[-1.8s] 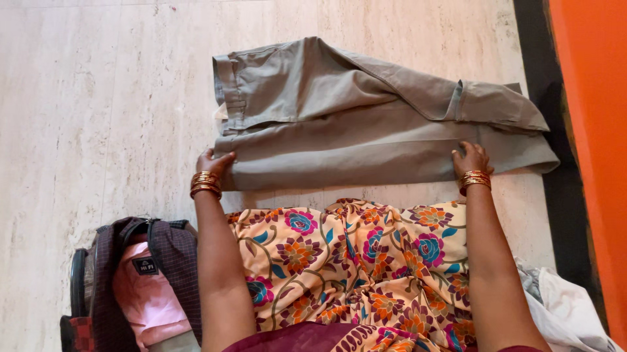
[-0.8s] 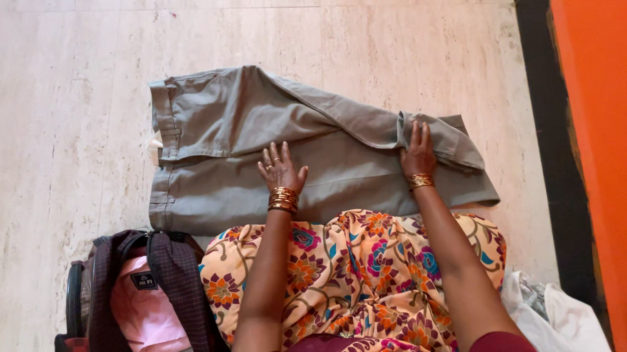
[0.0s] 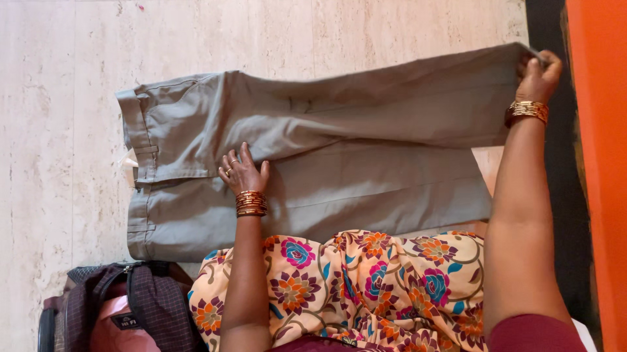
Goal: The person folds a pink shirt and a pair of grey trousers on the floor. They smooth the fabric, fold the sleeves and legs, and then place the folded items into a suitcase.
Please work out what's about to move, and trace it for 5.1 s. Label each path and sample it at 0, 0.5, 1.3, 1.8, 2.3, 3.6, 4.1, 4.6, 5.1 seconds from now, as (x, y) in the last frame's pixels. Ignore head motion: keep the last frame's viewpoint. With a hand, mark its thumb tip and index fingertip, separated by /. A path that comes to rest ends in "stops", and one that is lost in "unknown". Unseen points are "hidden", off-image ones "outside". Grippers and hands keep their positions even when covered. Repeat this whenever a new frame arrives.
grey trousers: (315, 147) (320, 143) (314, 142) (308, 145) (313, 140) (323, 137) (338, 145) (340, 157) (333, 151)
left hand: (266, 163)/(242, 143) (252, 159)/(240, 142) (243, 152)/(226, 140) (200, 172)/(175, 168) (200, 174)/(178, 168) (180, 162)/(158, 155) (199, 166)/(175, 164) (173, 141)/(145, 139) (123, 107)/(119, 110)
right hand: (530, 60)/(548, 49) (419, 123)/(432, 104) (467, 167)/(486, 156) (419, 187)/(432, 171) (458, 168)/(468, 169) (438, 121)/(440, 108) (451, 135)/(455, 133) (402, 155)/(413, 135) (400, 150)/(416, 128)

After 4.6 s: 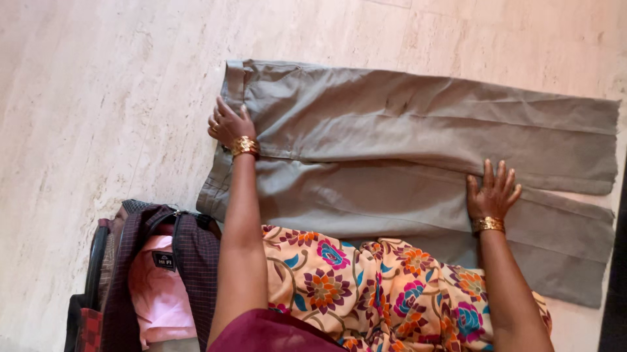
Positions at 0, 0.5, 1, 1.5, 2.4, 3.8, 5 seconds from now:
grey trousers: (404, 161) (399, 154) (397, 152) (398, 152) (397, 151) (382, 155) (391, 157)
left hand: (245, 103)/(220, 94) (209, 58)/(203, 60) (311, 115)/(299, 92) (269, 117)/(251, 94) (269, 118)/(256, 97) (267, 124)/(253, 105) (259, 174)/(232, 164)
right hand: (468, 176)/(487, 159) (469, 171)/(494, 152) (383, 141)/(397, 116) (437, 141)/(457, 119) (350, 96)/(361, 74) (450, 160)/(474, 144) (422, 251)/(422, 248)

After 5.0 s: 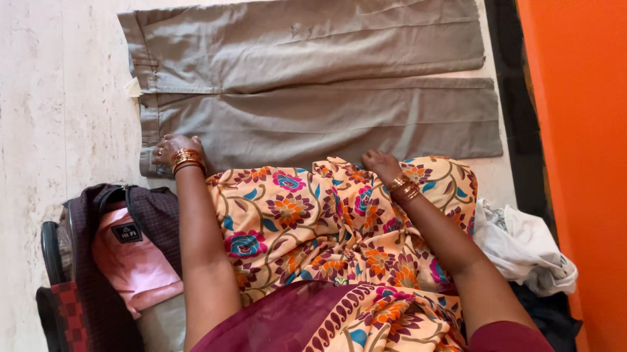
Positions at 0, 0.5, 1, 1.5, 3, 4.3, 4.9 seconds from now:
grey trousers: (313, 84) (324, 81) (311, 87) (319, 89) (317, 81) (312, 69) (316, 76)
left hand: (196, 137)/(164, 136) (210, 146)/(172, 144) (234, 163)/(189, 140) (235, 170)/(189, 143) (189, 159)/(181, 159) (146, 143)/(128, 147) (141, 134)/(130, 146)
right hand: (368, 164)/(368, 162) (368, 162)/(370, 164) (312, 171)/(316, 146) (407, 139)/(418, 120) (450, 153)/(450, 142) stops

